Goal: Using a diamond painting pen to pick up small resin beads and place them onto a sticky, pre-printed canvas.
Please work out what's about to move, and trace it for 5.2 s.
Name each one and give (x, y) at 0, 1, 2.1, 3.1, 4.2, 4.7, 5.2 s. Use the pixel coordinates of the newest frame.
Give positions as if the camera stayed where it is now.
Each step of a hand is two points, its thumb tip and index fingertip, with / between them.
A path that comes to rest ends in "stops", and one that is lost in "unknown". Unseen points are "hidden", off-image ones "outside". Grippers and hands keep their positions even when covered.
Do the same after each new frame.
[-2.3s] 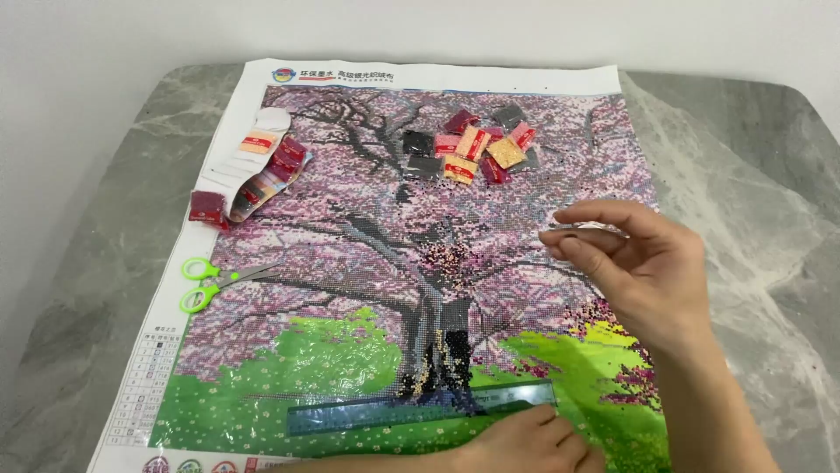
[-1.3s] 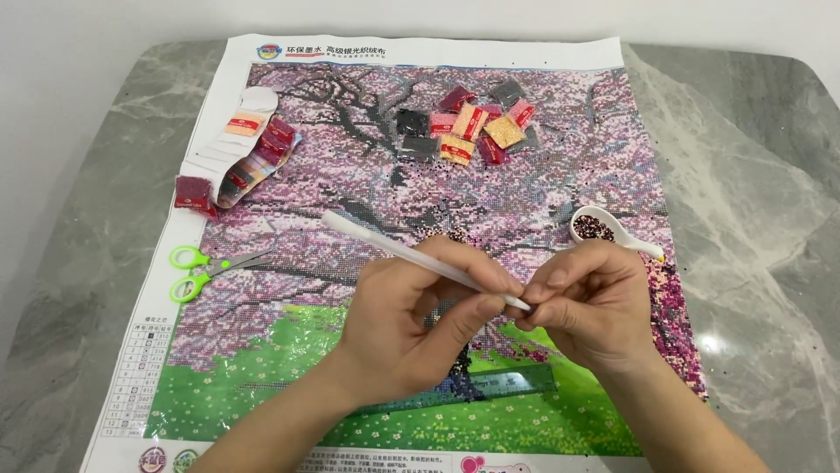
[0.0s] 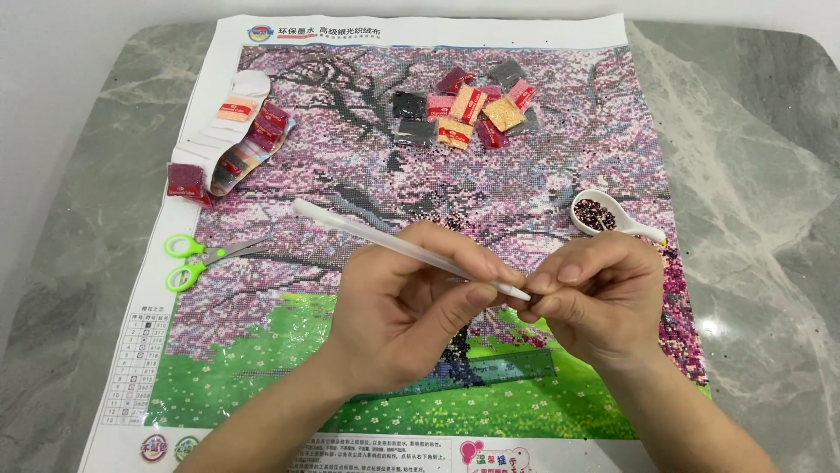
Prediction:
white translucent diamond painting pen: (411, 251) (431, 230) (425, 261) (429, 258) (411, 252) (454, 320) (468, 322)
left hand: (487, 291)/(495, 275) (481, 277)/(485, 257) (497, 297)/(486, 276) (498, 296)/(486, 276) (487, 288)/(473, 265) (474, 330)/(482, 316) (474, 328)/(484, 317)
right hand: (540, 311)/(567, 277) (541, 307)/(571, 273) (544, 328)/(584, 287) (544, 336)/(578, 304) (536, 321)/(569, 289) (574, 314)/(582, 317) (558, 306)/(539, 308)

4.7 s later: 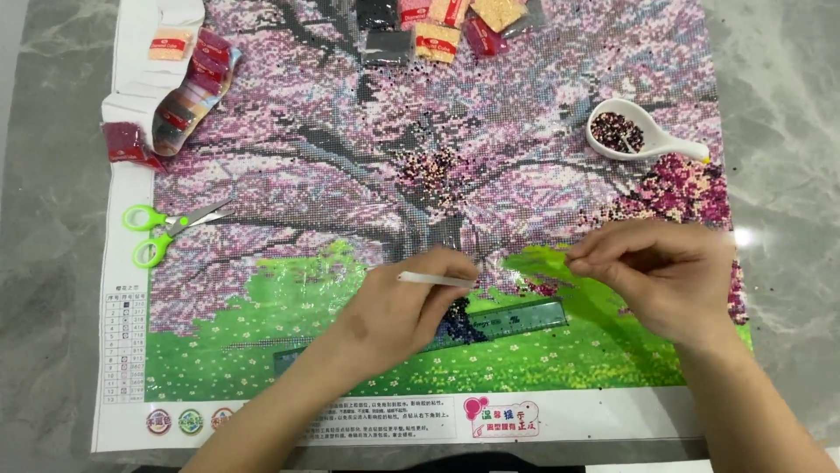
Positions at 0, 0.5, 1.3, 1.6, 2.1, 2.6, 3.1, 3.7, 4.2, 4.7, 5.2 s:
white translucent diamond painting pen: (438, 280) (458, 276) (409, 249) (401, 253) (392, 250) (396, 252) (397, 255) (498, 316) (538, 331) (542, 333) (509, 292)
left hand: (462, 289)/(470, 273) (466, 283)/(477, 270) (454, 274)/(450, 258) (449, 277)/(445, 262) (440, 273)/(439, 257) (443, 273)/(442, 258) (444, 277)/(443, 262) (525, 335)/(532, 318) (554, 340)/(561, 327) (553, 342)/(562, 329) (542, 327)/(546, 312)
right hand: (581, 262)/(591, 266) (562, 252)/(539, 258) (512, 289)/(479, 285) (502, 293)/(476, 288) (569, 251)/(519, 242) (540, 296)/(524, 292) (590, 315)/(545, 318) (655, 294)/(597, 254) (645, 279)/(602, 255) (644, 275)/(600, 252) (635, 289)/(609, 277)

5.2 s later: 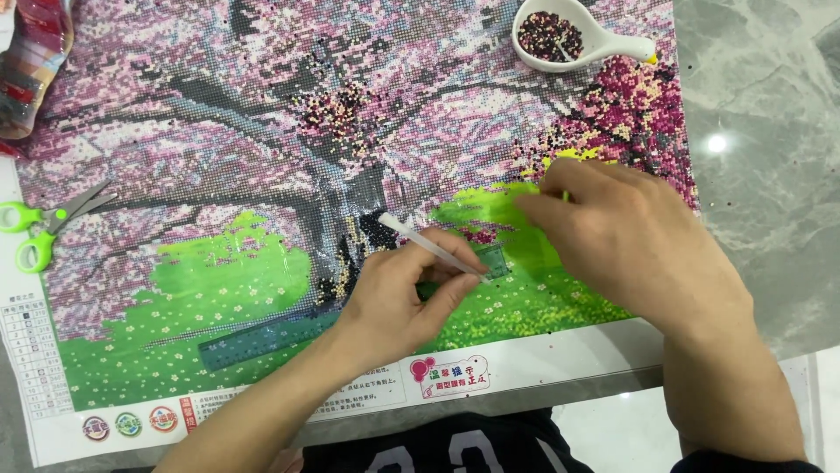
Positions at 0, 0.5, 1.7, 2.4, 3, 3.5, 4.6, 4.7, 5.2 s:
white translucent diamond painting pen: (434, 248) (427, 253) (341, 285) (389, 279) (378, 273) (380, 277) (368, 270) (367, 270) (360, 272)
left hand: (474, 282)/(476, 266) (466, 283)/(465, 272) (398, 337)/(394, 307) (416, 338)/(428, 308) (416, 327)/(425, 308) (416, 326)/(421, 307) (407, 309)/(407, 290) (407, 309)/(407, 290) (401, 308)/(399, 290)
right hand: (577, 226)/(547, 217) (490, 293)/(524, 263) (458, 346)/(480, 293) (456, 361)/(471, 299) (462, 366)/(476, 299) (467, 358)/(482, 296) (462, 334)/(482, 288) (459, 332)/(483, 286) (458, 323)/(481, 285)

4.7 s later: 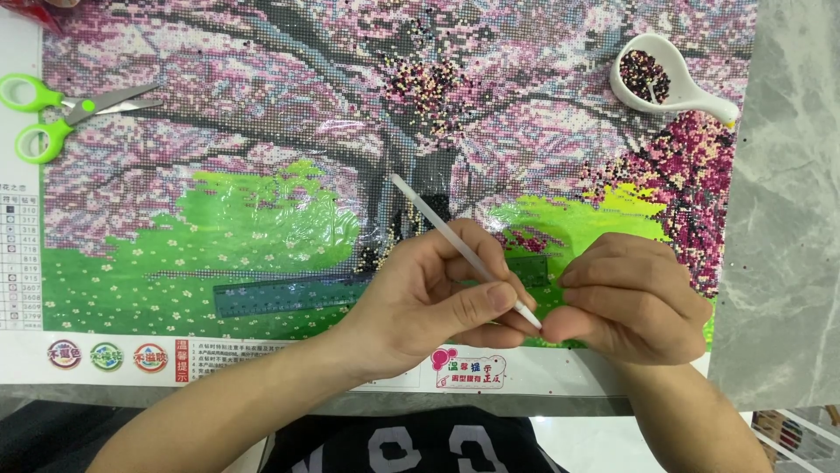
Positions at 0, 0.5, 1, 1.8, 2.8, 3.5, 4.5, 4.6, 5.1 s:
white translucent diamond painting pen: (466, 251) (459, 250) (448, 248) (332, 178) (404, 209) (431, 217) (458, 217) (459, 218) (460, 224)
left hand: (506, 297)/(501, 279) (501, 295)/(493, 277) (499, 295)/(491, 274) (416, 224)/(402, 205) (445, 228)/(437, 220) (483, 244)/(478, 238) (502, 236)/(496, 232) stops
right hand: (543, 330)/(571, 292) (542, 321)/(569, 290) (536, 311)/(569, 287) (503, 335)/(538, 292) (444, 340)/(501, 317) (450, 364)/(479, 372) (466, 359)/(486, 368) (464, 358)/(485, 367) (467, 353)/(479, 358)

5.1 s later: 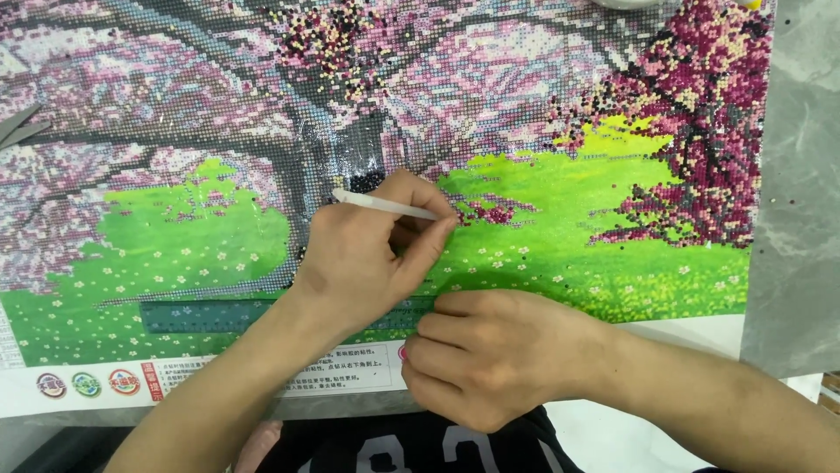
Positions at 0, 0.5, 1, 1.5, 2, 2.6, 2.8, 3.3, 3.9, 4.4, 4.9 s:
white translucent diamond painting pen: (396, 208) (396, 203) (397, 205) (390, 203) (432, 222) (455, 198) (434, 191) (424, 190) stops
left hand: (446, 219)/(442, 213) (452, 220)/(443, 208) (454, 219)/(443, 208) (446, 218)/(443, 207) (449, 215)/(454, 219) (463, 214)/(459, 209) (456, 214)/(457, 203) (452, 213)/(455, 201) (450, 211)/(454, 204) stops
right hand: (406, 368)/(431, 366) (535, 240)/(542, 264) (526, 223)/(515, 249) (497, 217)/(501, 237) (488, 221)/(492, 230) (498, 218)/(512, 243) (505, 221)/(507, 242) (497, 220)/(494, 232) (496, 228)/(474, 217) (498, 227)/(462, 209) (497, 227)/(462, 209)

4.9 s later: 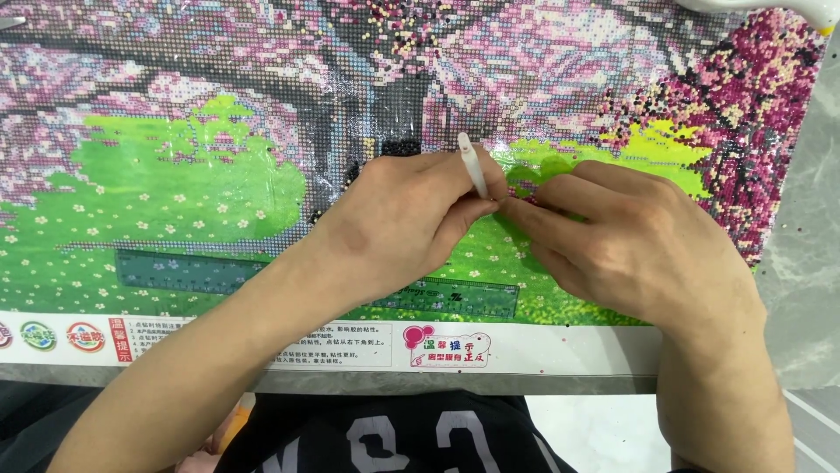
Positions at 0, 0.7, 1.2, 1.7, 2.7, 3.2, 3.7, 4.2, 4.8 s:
white translucent diamond painting pen: (476, 171) (472, 167) (476, 172) (459, 156) (304, 81) stops
teal transparent plastic ruler: (316, 285) (316, 285) (316, 285) (316, 285) (324, 278) (340, 260) (396, 224) (397, 215) (394, 232)
left hand: (490, 200)/(495, 192) (488, 197)/(492, 189) (492, 201)/(494, 193) (487, 197)/(488, 183) (348, 301)/(398, 281) (393, 275)/(404, 293) (495, 182)/(488, 181) (472, 209)/(462, 214) (415, 155)/(420, 157)
right hand: (533, 219)/(500, 195) (532, 222)/(507, 204) (532, 219)/(510, 206) (522, 218)/(507, 209) (589, 154)/(595, 157) (582, 210)/(609, 204) (516, 245)/(526, 246) (522, 249)/(516, 229) (503, 268)/(517, 263)

